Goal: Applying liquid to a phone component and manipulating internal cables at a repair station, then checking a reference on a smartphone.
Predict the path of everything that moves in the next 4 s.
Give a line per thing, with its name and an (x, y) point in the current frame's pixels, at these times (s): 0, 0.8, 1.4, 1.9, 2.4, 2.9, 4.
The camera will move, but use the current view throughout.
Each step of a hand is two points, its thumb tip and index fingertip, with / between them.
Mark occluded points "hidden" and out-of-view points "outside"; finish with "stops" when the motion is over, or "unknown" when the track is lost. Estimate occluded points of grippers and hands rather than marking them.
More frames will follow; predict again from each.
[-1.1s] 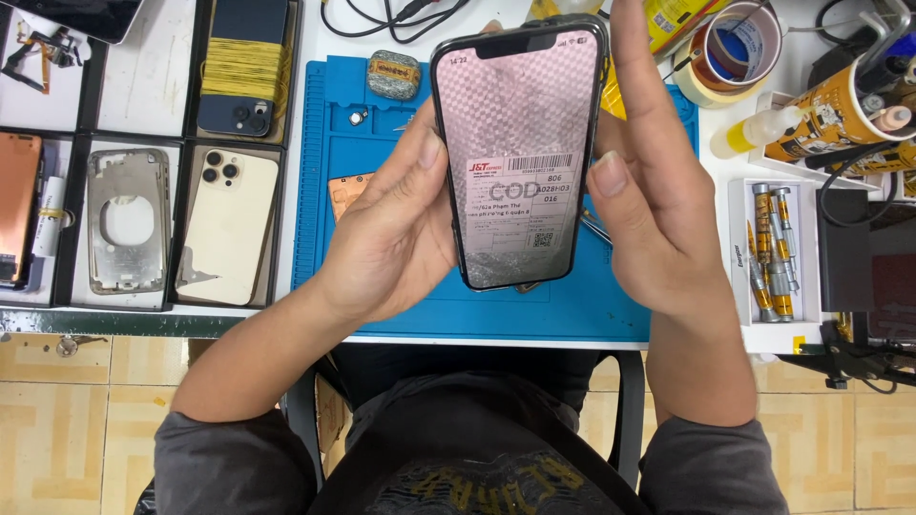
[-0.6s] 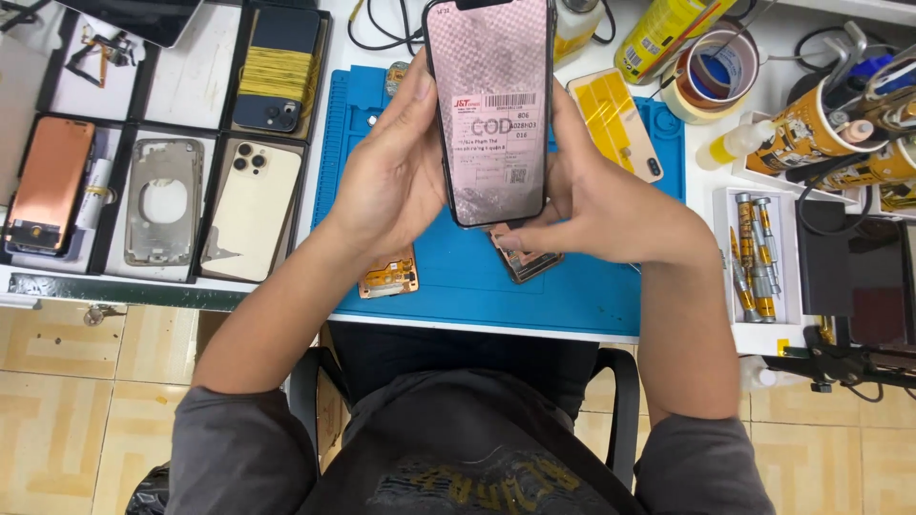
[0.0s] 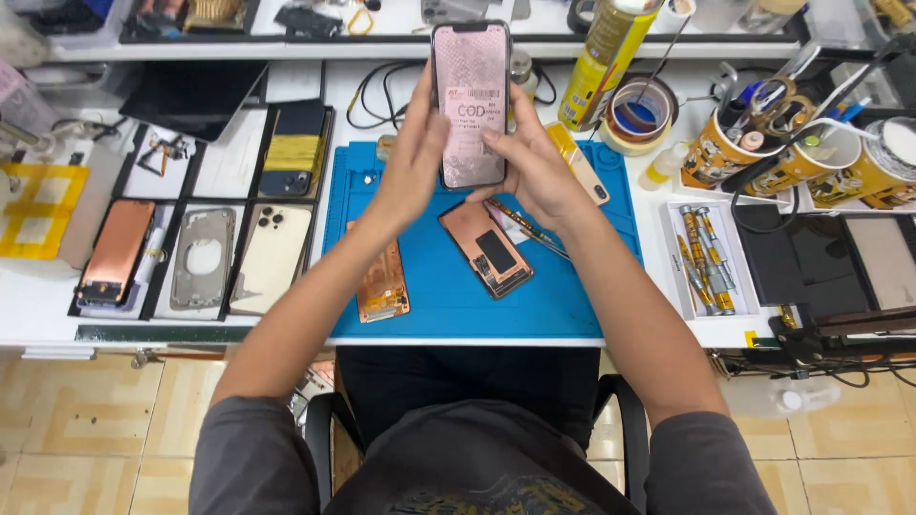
left hand: (450, 120)/(437, 56) (495, 190)/(407, 92) (491, 182)/(403, 87) (490, 182)/(408, 93) (490, 182)/(407, 94) (492, 185)/(405, 89) (493, 189)/(406, 92)
right hand: (483, 132)/(491, 78) (457, 154)/(476, 78) (460, 166)/(473, 72) (451, 180)/(480, 74) (452, 180)/(480, 75) (480, 146)/(484, 76) (489, 139)/(485, 83)

